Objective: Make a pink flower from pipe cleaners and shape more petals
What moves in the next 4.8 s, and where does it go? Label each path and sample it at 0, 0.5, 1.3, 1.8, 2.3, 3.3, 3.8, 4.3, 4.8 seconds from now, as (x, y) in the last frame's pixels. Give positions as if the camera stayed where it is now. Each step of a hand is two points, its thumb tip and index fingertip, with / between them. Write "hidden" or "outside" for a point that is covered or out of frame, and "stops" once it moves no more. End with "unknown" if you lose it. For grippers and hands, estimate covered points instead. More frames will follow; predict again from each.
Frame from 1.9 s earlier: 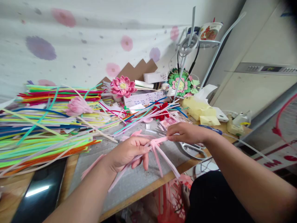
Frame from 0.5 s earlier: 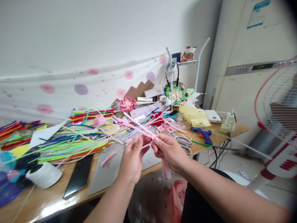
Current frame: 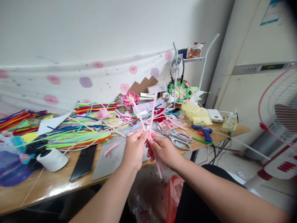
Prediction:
bundle of pink pipe cleaners: (150, 139) (144, 140) (146, 149) (142, 148) (141, 152) (136, 172) (143, 158) (141, 172) (147, 161)
left hand: (150, 133)/(154, 134) (144, 129)/(147, 132) (153, 150)/(151, 155) (143, 147)/(144, 160) (141, 157)/(145, 164) (147, 164)/(143, 169) (140, 162)/(142, 168) (146, 171)/(144, 177) (144, 165)/(146, 172)
right hand: (147, 140)/(148, 148) (144, 151)/(146, 158) (145, 140)/(146, 147) (142, 144)/(147, 153) (142, 148)/(143, 156) (145, 166)/(144, 165) (144, 157)/(145, 160) (147, 169)/(144, 169) (148, 164)/(151, 171)

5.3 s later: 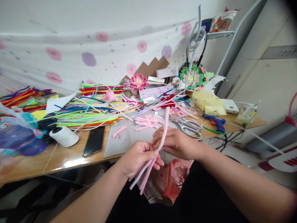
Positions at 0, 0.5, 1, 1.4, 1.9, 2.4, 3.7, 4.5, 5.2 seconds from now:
bundle of pink pipe cleaners: (153, 157) (156, 141) (155, 154) (155, 150) (150, 146) (150, 141) (151, 139) (153, 139) (151, 133)
left hand: (161, 154)/(158, 157) (155, 147)/(155, 154) (160, 152)/(159, 156) (161, 142)/(162, 145) (151, 131)/(150, 131) (150, 128)/(152, 130) (151, 138)/(153, 137) (153, 138)/(150, 141) (149, 127)/(154, 127)
right hand: (159, 150)/(155, 152) (160, 144)/(161, 149) (159, 149)/(159, 152) (159, 140)/(159, 143) (153, 145)/(156, 152) (148, 146)/(151, 152) (150, 140)/(151, 148) (147, 152)/(151, 151) (151, 142)/(153, 146)

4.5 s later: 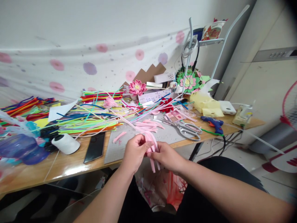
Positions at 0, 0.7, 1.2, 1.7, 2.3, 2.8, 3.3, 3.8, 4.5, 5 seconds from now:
bundle of pink pipe cleaners: (151, 144) (150, 138) (150, 142) (143, 142) (144, 143) (150, 146) (142, 131) (135, 122) (110, 103) (111, 104)
left hand: (152, 142)/(149, 145) (147, 132)/(151, 132) (148, 130)/(152, 128) (135, 127)/(139, 127) (137, 132)/(139, 127) (144, 142)/(136, 149) (135, 122)/(136, 125) (138, 127)/(145, 127) (114, 105)/(118, 105) (116, 106)/(119, 107)
right hand: (146, 156)/(150, 156) (150, 146)/(152, 151) (148, 149)/(150, 156) (148, 148)/(149, 158) (151, 148)/(155, 158) (160, 146)/(164, 156) (147, 139)/(151, 149) (137, 130)/(141, 139) (131, 131)/(130, 134) (134, 139)/(131, 142)

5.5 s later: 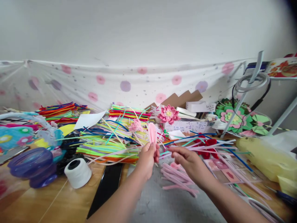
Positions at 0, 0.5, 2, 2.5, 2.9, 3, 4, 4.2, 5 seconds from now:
bundle of pink pipe cleaners: (152, 134) (130, 138) (131, 136) (134, 135) (132, 135) (133, 134) (125, 141) (126, 141) (173, 165)
light pink pipe cleaner flower: (136, 126) (136, 125) (145, 139) (150, 143) (146, 142) (146, 142) (138, 117) (137, 119) (133, 127)
left hand: (156, 141)/(158, 147) (137, 142)/(141, 145) (144, 150)/(143, 144) (147, 150)/(147, 144) (145, 150)/(148, 144) (145, 149)/(148, 143) (136, 143)/(138, 142) (136, 144)/(139, 143) (172, 171)/(173, 180)
right hand: (173, 153)/(167, 151) (146, 137)/(146, 135) (138, 151)/(136, 153) (143, 150)/(143, 145) (143, 151)/(142, 149) (144, 150)/(142, 149) (147, 126)/(148, 125) (145, 130)/(146, 128) (178, 155)/(175, 153)

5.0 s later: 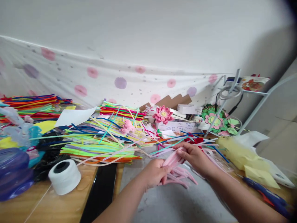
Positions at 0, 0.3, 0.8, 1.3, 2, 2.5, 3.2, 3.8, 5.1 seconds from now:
bundle of pink pipe cleaners: (172, 160) (187, 170) (196, 179) (205, 184) (191, 188) (193, 193) (194, 191) (194, 186) (190, 174)
left hand: (173, 166)/(172, 175) (188, 175)/(189, 178) (197, 182)/(194, 185) (212, 204)/(210, 188) (195, 185)/(191, 187) (196, 187)/(194, 193) (195, 186)/(194, 191) (192, 176)/(191, 181) (188, 168)/(185, 170)
right hand: (177, 151)/(173, 150) (191, 165)/(188, 162) (202, 170)/(200, 171) (201, 179)/(198, 173) (198, 185)/(194, 185) (199, 188)/(198, 192) (204, 187)/(201, 189) (199, 186)/(201, 194) (193, 180)/(194, 191)

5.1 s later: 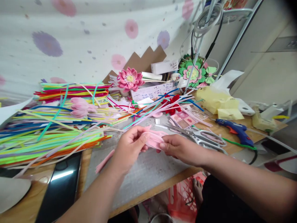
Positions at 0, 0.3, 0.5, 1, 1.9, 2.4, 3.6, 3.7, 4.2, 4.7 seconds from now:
bundle of pink pipe cleaners: (154, 139) (159, 145) (161, 143) (161, 159) (159, 166) (158, 151) (157, 155) (158, 158) (157, 155) (159, 141)
left hand: (151, 134)/(150, 136) (155, 139)/(152, 150) (155, 140)/(153, 151) (165, 148)/(167, 164) (169, 156)/(171, 163) (162, 146)/(166, 148) (166, 151)/(165, 154) (168, 155)/(166, 157) (163, 147)/(167, 152) (155, 135)/(159, 141)
right hand: (157, 145)/(161, 154) (164, 149)/(173, 154) (169, 145)/(178, 152) (166, 155)/(169, 158) (164, 152)/(164, 151) (168, 148)/(162, 128) (158, 146)/(159, 147) (157, 148)/(159, 149) (156, 143)/(161, 144) (163, 130)/(167, 134)

